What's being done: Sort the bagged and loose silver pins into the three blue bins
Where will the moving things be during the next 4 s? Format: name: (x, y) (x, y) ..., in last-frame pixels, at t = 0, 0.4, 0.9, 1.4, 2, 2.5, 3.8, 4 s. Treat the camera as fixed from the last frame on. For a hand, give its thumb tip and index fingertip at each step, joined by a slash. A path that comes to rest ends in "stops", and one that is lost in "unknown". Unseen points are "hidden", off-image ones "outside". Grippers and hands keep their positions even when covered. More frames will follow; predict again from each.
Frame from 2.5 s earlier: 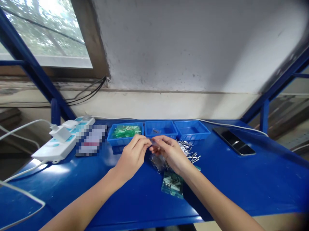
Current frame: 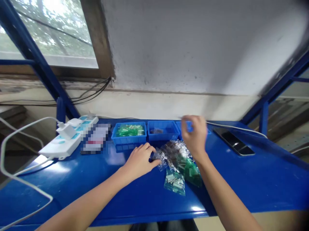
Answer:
small clear bag of pins: (180, 119) (160, 130) hidden hidden hidden hidden hidden hidden
small clear bag of pins: (160, 158) (155, 145) (172, 124) hidden hidden hidden hidden hidden
small clear bag of pins: hidden hidden (162, 160) (159, 139) (161, 130) hidden hidden hidden
small clear bag of pins: hidden hidden hidden hidden (156, 154) (161, 139) (160, 129) hidden
left hand: (159, 160)/(155, 154) (151, 143)/(152, 144) (158, 157)/(155, 158) (154, 147)/(156, 148) (154, 154)/(154, 150) (155, 146)/(157, 146) (162, 151)/(161, 146) (159, 151)/(161, 149)
right hand: (184, 124)/(183, 118) (158, 137)/(159, 147) (178, 123)/(177, 125) (162, 133)/(160, 145) (170, 131)/(169, 130) (164, 135)/(165, 144) (163, 140)/(161, 142) (163, 140)/(161, 142)

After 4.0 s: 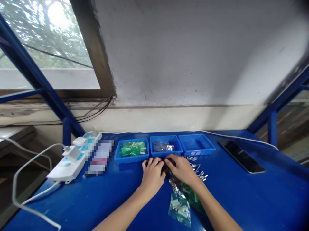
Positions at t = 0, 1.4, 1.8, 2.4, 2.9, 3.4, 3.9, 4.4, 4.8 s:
small clear bag of pins: hidden hidden (170, 169) (168, 168) (165, 163) (171, 141) (164, 143) hidden hidden
small clear bag of pins: hidden hidden hidden hidden hidden hidden (157, 156) (163, 142) hidden
small clear bag of pins: hidden hidden hidden hidden hidden hidden hidden (171, 156) (172, 135)
right hand: (167, 158)/(165, 160) (159, 166)/(156, 165) (178, 155)/(176, 148) (177, 162)/(174, 162) (169, 158)/(165, 158) (183, 144)/(182, 144) (166, 156)/(166, 166) (178, 152)/(177, 156) (184, 141)/(182, 139)

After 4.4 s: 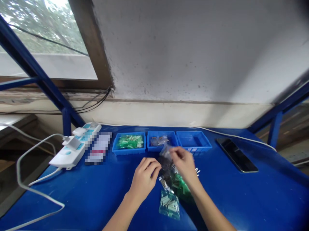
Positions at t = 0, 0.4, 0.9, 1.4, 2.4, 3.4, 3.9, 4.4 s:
small clear bag of pins: (166, 154) (169, 133) (160, 140) hidden hidden hidden hidden hidden
small clear bag of pins: hidden hidden (162, 153) (162, 140) hidden hidden hidden hidden
small clear bag of pins: hidden hidden hidden (163, 162) (166, 138) (161, 141) hidden hidden
small clear bag of pins: hidden hidden hidden hidden hidden (158, 158) (160, 165) (160, 140)
left hand: (158, 167)/(160, 168) (160, 163)/(159, 159) (156, 160)/(159, 160) (156, 161)/(158, 161) (155, 162)/(157, 161) (152, 160)/(153, 163) (153, 167)/(157, 166) (158, 170)/(158, 172)
right hand: (172, 150)/(171, 154) (180, 140)/(178, 138) (166, 149)/(166, 156) (170, 147)/(168, 144) (173, 144)/(172, 144) (167, 153)/(168, 155) (162, 161)/(165, 167) (171, 152)/(171, 152)

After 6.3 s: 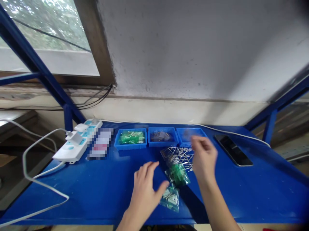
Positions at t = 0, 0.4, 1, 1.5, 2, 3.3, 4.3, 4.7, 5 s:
green bag of pins: (170, 198) (155, 182) (193, 137) (198, 127) (204, 125) (134, 130) hidden hidden hidden
green bag of pins: (176, 172) (176, 172) (176, 172) (170, 160) (166, 154) (157, 155) (137, 136) (132, 135) hidden
green bag of pins: hidden hidden hidden (185, 177) (185, 177) hidden (166, 141) (154, 153) (124, 126)
small clear bag of pins: (187, 135) (161, 136) hidden hidden hidden hidden hidden hidden hidden
left hand: (162, 179)/(158, 164) (154, 182)/(153, 183) (163, 169)/(165, 163) (164, 164)/(164, 162) (160, 157)/(158, 160) (154, 152)/(155, 154) (140, 141)/(137, 133) (140, 145)/(148, 145) (123, 133)/(121, 128)
right hand: (194, 140)/(192, 142) (167, 149)/(166, 147) (194, 140)/(195, 138) (199, 135)/(202, 132) (203, 134)/(205, 135) (155, 141)/(154, 137) (172, 143)/(174, 141) (162, 159)/(156, 159) (164, 156)/(158, 152)

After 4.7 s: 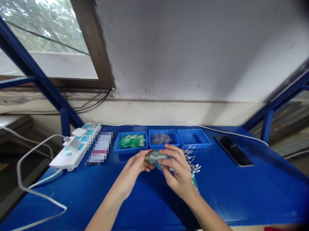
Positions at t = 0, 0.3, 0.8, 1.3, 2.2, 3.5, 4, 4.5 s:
green bag of pins: (157, 158) (125, 131) (134, 136) (135, 138) hidden hidden hidden hidden
green bag of pins: (195, 184) (195, 184) (189, 181) (187, 175) (133, 138) (134, 140) hidden hidden
small clear bag of pins: hidden hidden (176, 166) (176, 166) (174, 165) (163, 139) hidden hidden
small clear bag of pins: hidden hidden hidden hidden hidden (167, 165) (158, 161) (191, 130)
left hand: (142, 151)/(149, 149) (124, 139)/(122, 134) (145, 142)/(146, 143) (165, 169)/(166, 165) (125, 145)/(129, 139) (160, 164)/(163, 166) (155, 163)/(155, 160) (171, 162)/(170, 154)
right hand: (166, 164)/(159, 165) (167, 161)/(161, 157) (189, 186)/(188, 172) (185, 181)/(186, 168) (171, 183)/(168, 176) (171, 163)/(168, 165) (162, 165)/(160, 162) (192, 139)/(191, 134)

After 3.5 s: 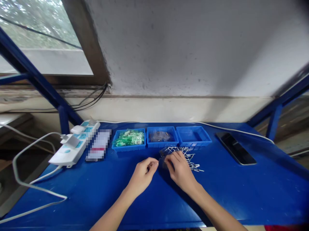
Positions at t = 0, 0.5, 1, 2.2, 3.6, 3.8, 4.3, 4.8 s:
small clear bag of pins: (164, 162) (155, 158) (188, 127) (160, 135) hidden hidden hidden hidden
small clear bag of pins: hidden hidden (167, 157) (157, 159) (160, 134) hidden hidden hidden
small clear bag of pins: hidden hidden hidden hidden (157, 154) (154, 154) (154, 153) (147, 128)
left hand: (156, 161)/(159, 163) (151, 161)/(151, 157) (167, 159)/(167, 151) (156, 153)/(153, 149) (154, 152)/(158, 150) (153, 154)/(153, 150) (153, 154)/(153, 156) (144, 134)/(145, 132)
right hand: (167, 160)/(165, 162) (158, 162)/(156, 159) (189, 136)/(188, 131) (160, 152)/(161, 158) (160, 157)/(160, 156) (159, 156)/(158, 156) (160, 156)/(153, 152) (165, 151)/(161, 151)

